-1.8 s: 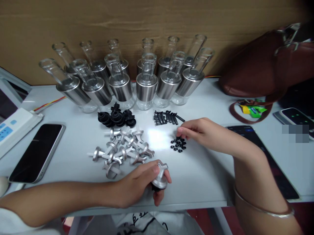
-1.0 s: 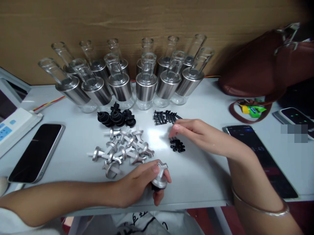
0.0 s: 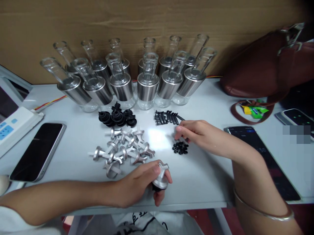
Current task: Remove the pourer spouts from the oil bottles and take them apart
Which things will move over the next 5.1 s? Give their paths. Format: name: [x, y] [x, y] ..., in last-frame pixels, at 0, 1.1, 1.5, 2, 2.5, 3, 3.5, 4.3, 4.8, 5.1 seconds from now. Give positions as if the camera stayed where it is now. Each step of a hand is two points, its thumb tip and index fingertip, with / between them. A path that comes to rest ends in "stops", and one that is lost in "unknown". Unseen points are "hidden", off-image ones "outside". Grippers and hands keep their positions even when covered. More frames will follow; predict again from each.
silver pourer spout: [161, 177] [162, 182] [164, 186] [155, 155] [154, 154] [158, 139] [188, 112] [171, 113] [135, 146] [140, 170]
black ribbed stopper: [158, 189] [157, 188] [157, 192] [150, 156] [147, 154] [149, 138] [123, 102] [113, 110] hidden hidden
pile of silver pourer spouts: [126, 148] [126, 148] [126, 148] [126, 148] [126, 148] [126, 148] [126, 148] [126, 148] [123, 155] [125, 152]
left hand: [164, 162]/[168, 183] [166, 166]/[168, 179] [183, 207]/[170, 190] [148, 145]/[138, 161] [147, 137]/[133, 159] [153, 143]/[147, 140] [117, 101]/[124, 98] [116, 111]/[114, 105] [122, 166]/[136, 131] [120, 174]/[134, 132]
right hand: [173, 127]/[175, 141] [153, 173]/[177, 169] [160, 195]/[170, 195] [155, 153]/[156, 164] [166, 150]/[155, 147] [167, 140]/[160, 146] [198, 105]/[190, 130] [177, 118]/[170, 121] [139, 153]/[134, 142] [137, 187]/[132, 131]

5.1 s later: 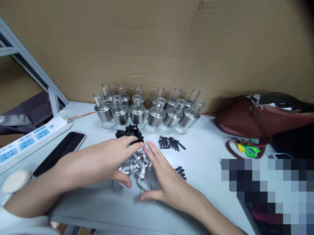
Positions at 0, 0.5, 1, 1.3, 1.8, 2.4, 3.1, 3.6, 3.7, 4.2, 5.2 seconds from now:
silver pourer spout: [144, 186] [144, 181] [149, 184] [145, 182] hidden hidden hidden hidden hidden [143, 197] [139, 190]
pile of silver pourer spouts: [133, 166] [127, 165] [131, 166] [129, 165] [124, 171] [127, 166] [129, 166] [129, 163] stops
silver pourer spout: [119, 185] [119, 185] [119, 185] [117, 179] hidden hidden hidden hidden hidden [116, 186] [116, 186]
left hand: [127, 184]/[143, 149] [123, 200]/[140, 134] unknown
right hand: [138, 203]/[141, 149] [130, 202]/[135, 150] [131, 226]/[152, 158] [128, 212]/[142, 151] [120, 205]/[130, 153] [113, 209]/[129, 149] [115, 189]/[128, 147] [121, 178]/[133, 146] [124, 176]/[134, 146] [128, 193]/[138, 156] [147, 201]/[145, 192]

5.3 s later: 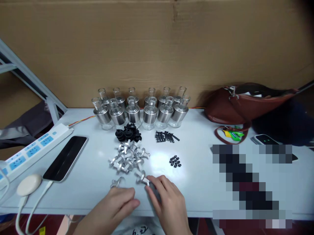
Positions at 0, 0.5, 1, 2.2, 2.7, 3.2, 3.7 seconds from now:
silver pourer spout: [142, 178] [159, 182] [165, 184] [160, 179] [158, 178] [158, 176] [158, 175]
left hand: [136, 197]/[123, 212] [159, 207]/[157, 190] [175, 201]/[173, 193] [170, 193]/[160, 182] [164, 188]/[155, 180] [163, 187]/[155, 178] [161, 180]/[156, 177]
right hand: [149, 186]/[146, 179] [166, 181]/[163, 185] [169, 129]/[174, 140] [181, 155]/[178, 156] [185, 156]/[181, 159] [182, 157]/[180, 161] [180, 154]/[177, 153]

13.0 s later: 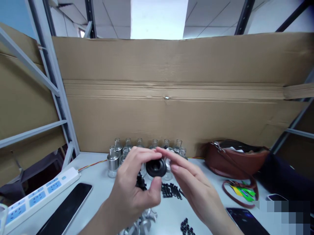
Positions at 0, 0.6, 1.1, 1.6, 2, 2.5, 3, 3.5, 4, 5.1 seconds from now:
silver pourer spout: [167, 163] [178, 149] [165, 149] [164, 152] [164, 153] [163, 152] [163, 158] [168, 179] [165, 185] [158, 195]
black ribbed stopper: [156, 166] [157, 151] [151, 145] [155, 153] [155, 152] [156, 151] [158, 156] [163, 178] [160, 184] [159, 201]
left hand: [158, 172]/[162, 157] [162, 159]/[155, 147] [153, 152]/[150, 142] [155, 156]/[154, 148] [156, 156]/[156, 149] [159, 156]/[158, 147] [161, 161]/[160, 155] [164, 179]/[168, 183] [164, 189]/[164, 184] [155, 206]/[157, 194]
right hand: [171, 162]/[158, 151] [182, 150]/[192, 145] [171, 152]/[169, 146] [173, 158]/[166, 154] [169, 157]/[168, 149] [168, 155]/[163, 154] [169, 163]/[163, 161] [164, 179]/[169, 175] [168, 186]/[166, 186] [159, 209]/[158, 196]

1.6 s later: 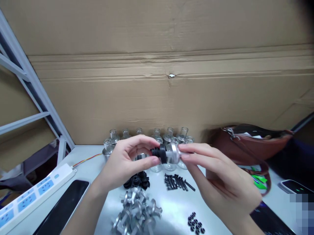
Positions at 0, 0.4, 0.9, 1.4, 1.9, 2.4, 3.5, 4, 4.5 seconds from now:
silver pourer spout: [173, 153] [172, 155] [170, 151] [171, 162] [180, 192] [173, 192] [163, 195] [162, 204] [163, 209]
black ribbed stopper: [159, 153] [159, 153] [160, 150] [163, 159] [172, 190] [167, 191] [164, 202] [163, 214] [164, 217]
left hand: [159, 159]/[158, 147] [161, 159]/[161, 149] [164, 156]/[163, 145] [168, 166]/[167, 158] [173, 191]/[181, 201] [172, 197]/[173, 192] [160, 208]/[162, 194] [157, 222]/[152, 208] [157, 225]/[149, 214]
right hand: [185, 159]/[178, 159] [179, 157]/[181, 151] [177, 154]/[171, 157] [180, 166]/[173, 169] [175, 193]/[181, 186] [177, 194]/[175, 194] [166, 213]/[163, 197] [168, 226]/[163, 209] [170, 230]/[165, 217]

